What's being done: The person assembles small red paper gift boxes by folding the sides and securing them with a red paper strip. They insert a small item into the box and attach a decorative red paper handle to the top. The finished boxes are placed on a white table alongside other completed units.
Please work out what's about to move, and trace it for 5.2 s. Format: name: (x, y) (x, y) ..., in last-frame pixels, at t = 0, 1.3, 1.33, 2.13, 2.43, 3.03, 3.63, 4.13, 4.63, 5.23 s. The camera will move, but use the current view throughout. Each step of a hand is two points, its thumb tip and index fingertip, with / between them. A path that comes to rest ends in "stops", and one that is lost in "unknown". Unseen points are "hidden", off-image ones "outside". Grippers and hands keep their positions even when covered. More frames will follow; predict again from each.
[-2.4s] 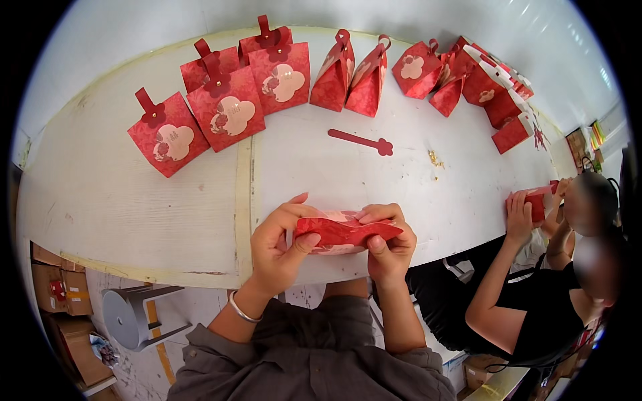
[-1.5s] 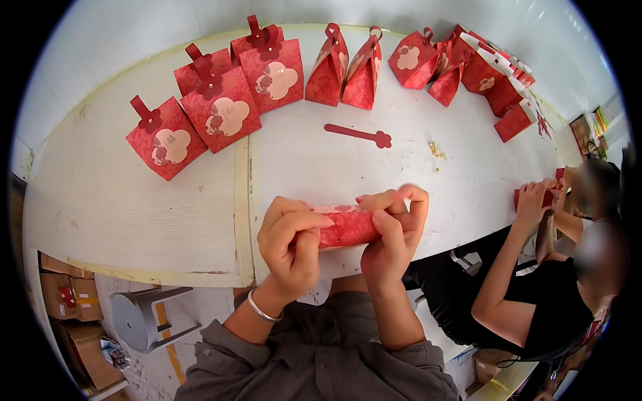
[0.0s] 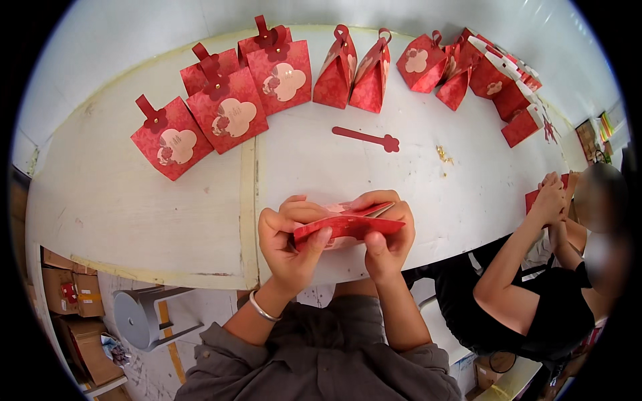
red floral paper gift box: (346, 227) (336, 226) (337, 225) (331, 233) (333, 227) (340, 224) (338, 218) (342, 217) (341, 224) (327, 226)
red paper handle strip with flower end: (366, 137) (366, 137) (366, 137) (366, 137) (366, 137) (389, 129) (393, 187) (319, 163) (342, 166) (289, 169)
left hand: (329, 228)/(294, 225) (333, 227)/(321, 220) (332, 226)/(321, 218) (320, 226)/(309, 221) (314, 220)/(305, 217) (325, 222)/(319, 216) (334, 219)/(329, 212) (332, 224)/(325, 212) (332, 230)/(326, 216) (318, 224)/(308, 218)
right hand: (365, 226)/(371, 225) (365, 226)/(367, 221) (364, 225)/(366, 219) (362, 214)/(343, 209) (374, 192)/(363, 171) (404, 151)/(405, 137) (385, 230)/(397, 209) (340, 231)/(347, 212) (347, 217)/(353, 202) (427, 185)/(429, 178)

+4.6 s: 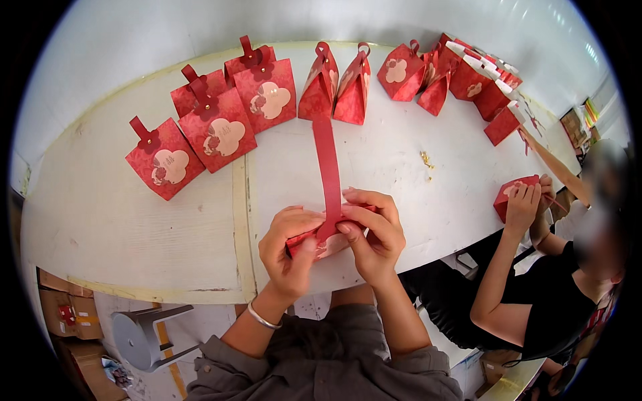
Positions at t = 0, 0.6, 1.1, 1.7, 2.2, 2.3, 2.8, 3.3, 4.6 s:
red floral paper gift box: (331, 233) (318, 236) (329, 234) (333, 227) (333, 224) (335, 224) (336, 225) (337, 226) (340, 238)
red paper handle strip with flower end: (328, 178) (278, 184) (282, 185) (308, 186) (327, 179) (335, 180) (344, 181) (318, 232) (331, 258)
left hand: (323, 239)/(316, 226) (309, 234)/(299, 230) (307, 234)/(298, 229) (326, 240)/(312, 232) (328, 241)/(318, 231) (329, 242)/(321, 231) (332, 240)/(325, 232) (339, 258)/(329, 246) (339, 262)/(337, 252)
right hand: (337, 226)/(341, 211) (412, 190)/(414, 183) (428, 182)/(430, 180) (334, 249)/(338, 242) (337, 237)/(343, 231) (339, 239)/(346, 233) (340, 243)/(347, 236) (344, 258)/(352, 234) (360, 269)/(362, 264)

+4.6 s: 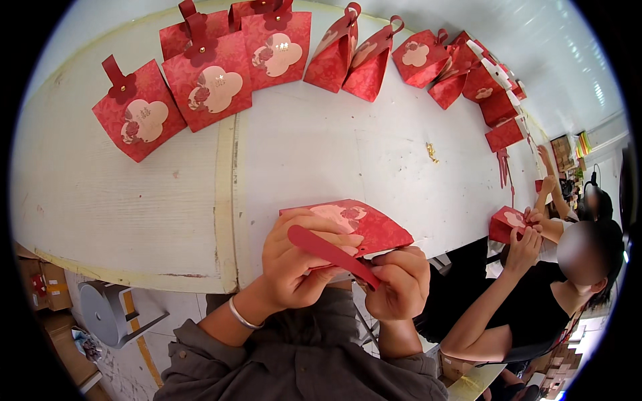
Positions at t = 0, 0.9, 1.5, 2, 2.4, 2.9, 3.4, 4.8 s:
red floral paper gift box: (348, 231) (355, 230) (351, 236) (356, 244) (357, 244) (350, 253) stops
red paper handle strip with flower end: (336, 255) (327, 244) (325, 262) (317, 268) (313, 271) (327, 300) (314, 271) (323, 293)
left hand: (346, 260)/(346, 249) (339, 259)/(345, 249) (338, 270)/(342, 262) (340, 269)/(337, 264) (337, 274)/(338, 269) (342, 289)/(344, 286) (338, 277)/(338, 270) (341, 286)/(352, 279)
right hand: (362, 266)/(371, 265) (357, 262)/(358, 257) (356, 278)/(357, 269) (349, 279)/(353, 271) (347, 283)/(352, 272) (354, 299)/(358, 292) (348, 284)/(352, 274) (362, 286)/(364, 280)

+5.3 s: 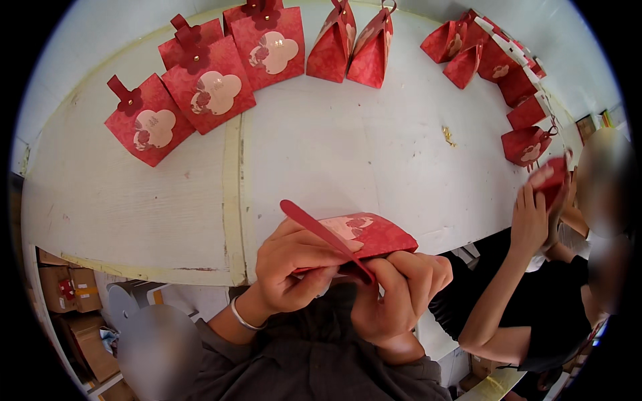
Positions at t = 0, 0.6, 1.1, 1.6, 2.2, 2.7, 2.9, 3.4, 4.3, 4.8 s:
red floral paper gift box: (354, 241) (347, 240) (341, 235) (343, 240) (354, 241) (346, 246) (346, 250) stops
red paper handle strip with flower end: (331, 240) (341, 265) (337, 260) (340, 284) (311, 277) (318, 298) (316, 303) (331, 304) (323, 297) (318, 307)
left hand: (333, 261)/(337, 256) (350, 293)/(353, 283) (355, 288)/(352, 271) (349, 284)/(348, 269) (337, 276)/(341, 262) (336, 275)/(333, 253) (336, 281)/(330, 251) (333, 273)/(326, 262) (343, 261)/(326, 255) (347, 273)/(330, 266)
right hand: (362, 270)/(368, 259) (369, 277)/(376, 269) (368, 270)/(376, 258) (367, 273)/(369, 273) (355, 273)/(352, 265) (356, 286)/(356, 282) (357, 285)/(355, 277) (372, 283)/(366, 276) (363, 288)/(356, 270) (360, 290)/(350, 287)

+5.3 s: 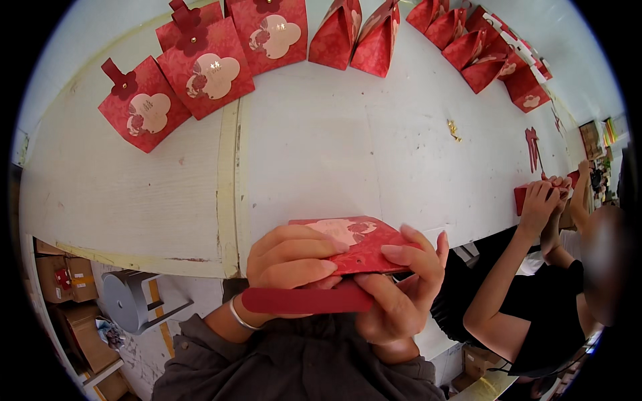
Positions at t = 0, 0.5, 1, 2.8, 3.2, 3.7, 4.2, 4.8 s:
red floral paper gift box: (351, 247) (348, 245) (350, 244) (342, 238) (325, 229) (330, 241) (332, 235) (329, 231)
red paper handle strip with flower end: (309, 301) (316, 301) (306, 288) (370, 344) (381, 291) (388, 314) (393, 313) (391, 293)
small gold split pin: hidden hidden (355, 268) (363, 294) hidden hidden hidden hidden
left hand: (345, 271)/(328, 262) (341, 270)/(336, 265) (343, 270)/(334, 263) (349, 305)/(346, 304) (342, 290)/(343, 288) (346, 306)/(344, 309) (351, 304)/(355, 306) (349, 297)/(349, 293)
right hand: (361, 285)/(351, 276) (355, 283)/(355, 274) (353, 282)/(354, 272) (354, 299)/(362, 302) (340, 307)/(354, 284) (388, 286)/(390, 247) (410, 290)/(377, 277) (380, 270)/(369, 254)

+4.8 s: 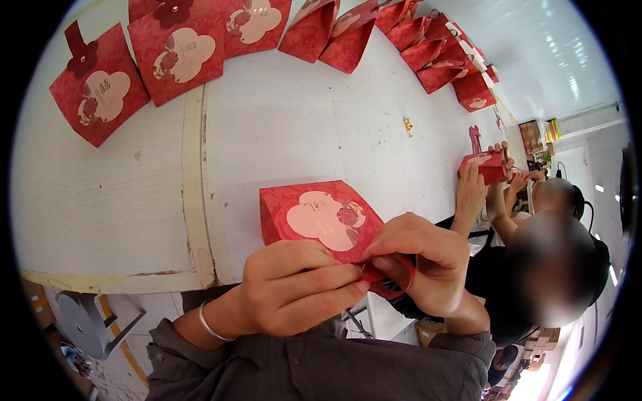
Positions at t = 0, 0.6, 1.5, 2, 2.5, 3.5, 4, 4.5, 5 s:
red floral paper gift box: (323, 227) (325, 224) (326, 223) (327, 220) (328, 217) (332, 205) (336, 208) (329, 222) (327, 233)
red paper handle strip with flower end: (393, 278) (393, 274) (389, 267) (390, 276) (391, 278) (375, 240) (367, 227) (370, 289) (367, 318)
left hand: (351, 288)/(356, 284) (348, 278)/(356, 283) (341, 269)/(349, 272) (342, 273)/(352, 268) (337, 267)/(352, 265) (338, 232)/(344, 221) (337, 225)/(340, 213) (340, 272)/(347, 277) (337, 312)/(342, 308)
right hand: (375, 259)/(370, 246) (381, 261)/(374, 260) (379, 258)/(371, 255) (377, 274)/(371, 265) (377, 281)/(374, 264) (359, 243)/(364, 216) (364, 232)/(364, 212) (366, 268)/(368, 242) (367, 294)/(363, 276)

